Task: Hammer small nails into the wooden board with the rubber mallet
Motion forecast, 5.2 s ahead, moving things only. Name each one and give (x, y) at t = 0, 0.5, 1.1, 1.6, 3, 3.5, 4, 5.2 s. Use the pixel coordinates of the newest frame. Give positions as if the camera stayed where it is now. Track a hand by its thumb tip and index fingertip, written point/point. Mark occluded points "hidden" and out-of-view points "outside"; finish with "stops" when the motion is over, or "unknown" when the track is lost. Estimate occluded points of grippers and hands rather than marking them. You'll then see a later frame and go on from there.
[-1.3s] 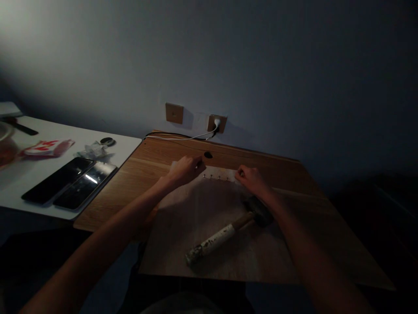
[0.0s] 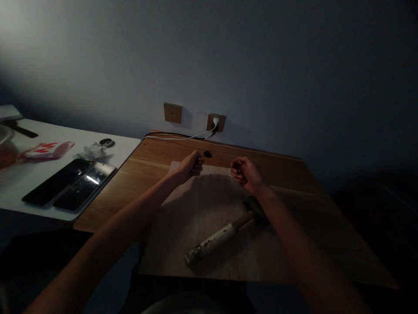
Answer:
bunch of small nails: (215, 176) (214, 175) (210, 178) hidden (196, 195) stops
left hand: (203, 157)/(200, 164) (208, 177)/(211, 177) (214, 166)/(214, 175) (209, 175)/(208, 181) (186, 197)/(195, 190) (183, 195)/(194, 187) (178, 202)/(188, 195) (169, 233)/(180, 231)
right hand: (234, 158)/(233, 168) (217, 176)/(219, 176) (210, 166)/(214, 174) (219, 168)/(208, 170) unknown

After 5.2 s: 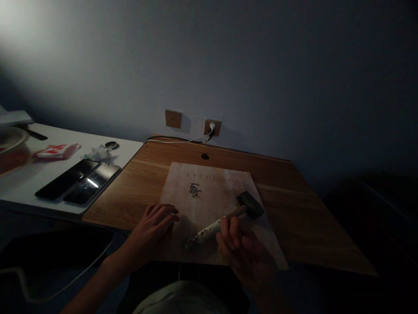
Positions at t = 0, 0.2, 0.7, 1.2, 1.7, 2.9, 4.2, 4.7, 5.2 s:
wooden board: (212, 208) (212, 208) (211, 210) (198, 203) (166, 190) (209, 217) (214, 219) stops
left hand: (169, 223)/(179, 223) (169, 224)/(179, 222) (167, 237)/(178, 225) (160, 223)/(164, 211) (120, 198)/(125, 192) (164, 227)/(167, 217) unknown
right hand: (243, 241)/(239, 250) (239, 251)/(227, 261) (274, 238)/(275, 224) (258, 238)/(250, 219) (208, 218)/(211, 199) (271, 238)/(271, 229) (279, 244)/(282, 233) stops

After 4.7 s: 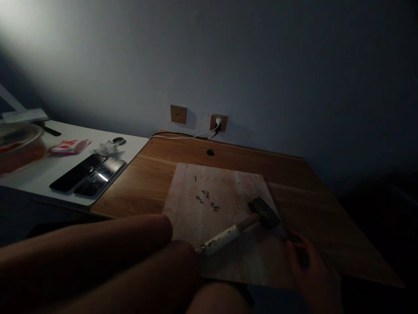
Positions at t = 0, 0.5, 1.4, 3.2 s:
rubber mallet: (240, 227) (240, 227) (240, 227) (266, 250)
right hand: (287, 244)/(290, 235) (289, 243)/(289, 235) (287, 243)/(290, 234) (267, 249)/(254, 246)

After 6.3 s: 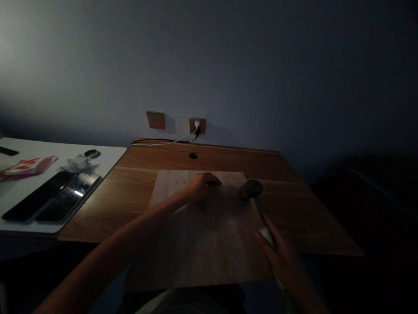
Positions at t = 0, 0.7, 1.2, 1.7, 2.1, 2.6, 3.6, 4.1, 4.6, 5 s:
rubber mallet: (263, 229) (263, 227) (262, 220) (258, 205) (255, 205) (254, 207) (259, 219) (259, 220) (259, 220) (247, 208)
left hand: (214, 186)/(220, 186) (228, 181)/(234, 180) (228, 182)/(233, 180) (227, 182)/(234, 174) (227, 182)/(233, 174) (226, 182)/(233, 174) (197, 205)/(200, 202) (216, 181)/(222, 180) (218, 183)/(222, 181) (216, 182)/(224, 173)
right hand: (256, 228)/(258, 213) (253, 226)/(255, 215) (251, 212)/(250, 211) (247, 199)/(251, 205) (244, 199)/(245, 203) (242, 200)/(243, 200) (248, 212)/(249, 213) (249, 212)/(249, 214) (249, 211)/(249, 213) (238, 201)/(240, 208)

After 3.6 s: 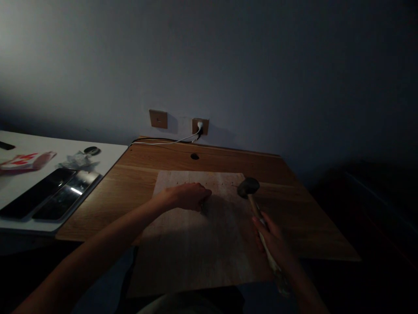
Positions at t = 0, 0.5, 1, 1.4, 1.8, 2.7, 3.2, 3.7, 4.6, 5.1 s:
rubber mallet: (261, 222) (261, 223) (261, 224) (250, 212) (246, 210) (259, 227) (253, 223) (247, 218) (239, 212) (247, 221)
left hand: (199, 207)/(202, 204) (218, 183)/(224, 182) (219, 185)/(224, 183) (218, 184)/(226, 176) (218, 184)/(226, 174) (199, 208)/(200, 206) (210, 183)/(216, 181) (211, 184)/(216, 183) (193, 198)/(196, 195) (196, 187)/(201, 188)
right hand: (250, 216)/(251, 216) (251, 216)/(250, 217) (252, 214)/(251, 216) (241, 205)/(242, 211) (235, 203)/(236, 207) (248, 220)/(247, 214) (245, 219)/(242, 213) (238, 212)/(238, 216) (229, 208)/(230, 214) (239, 217)/(237, 215)

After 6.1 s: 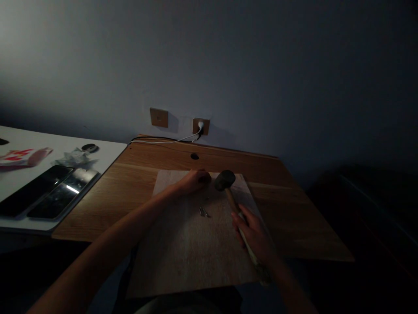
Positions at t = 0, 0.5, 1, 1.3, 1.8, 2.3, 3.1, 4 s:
rubber mallet: (240, 215) (228, 208) (235, 210) (239, 211) (234, 210) (228, 209) (227, 208) (232, 212)
left hand: (204, 183)/(209, 183) (203, 185)/(211, 174) (203, 190)/(206, 186) (207, 198)/(208, 199) (193, 181)/(199, 181) (195, 183)/(200, 182) (194, 189)/(198, 181) (185, 182)/(189, 186)
right hand: (230, 212)/(232, 220) (219, 204)/(220, 207) (224, 205)/(226, 211) (229, 207)/(232, 214) (225, 207)/(228, 214) (219, 205)/(221, 212) (218, 203)/(218, 206) (222, 208)/(225, 217)

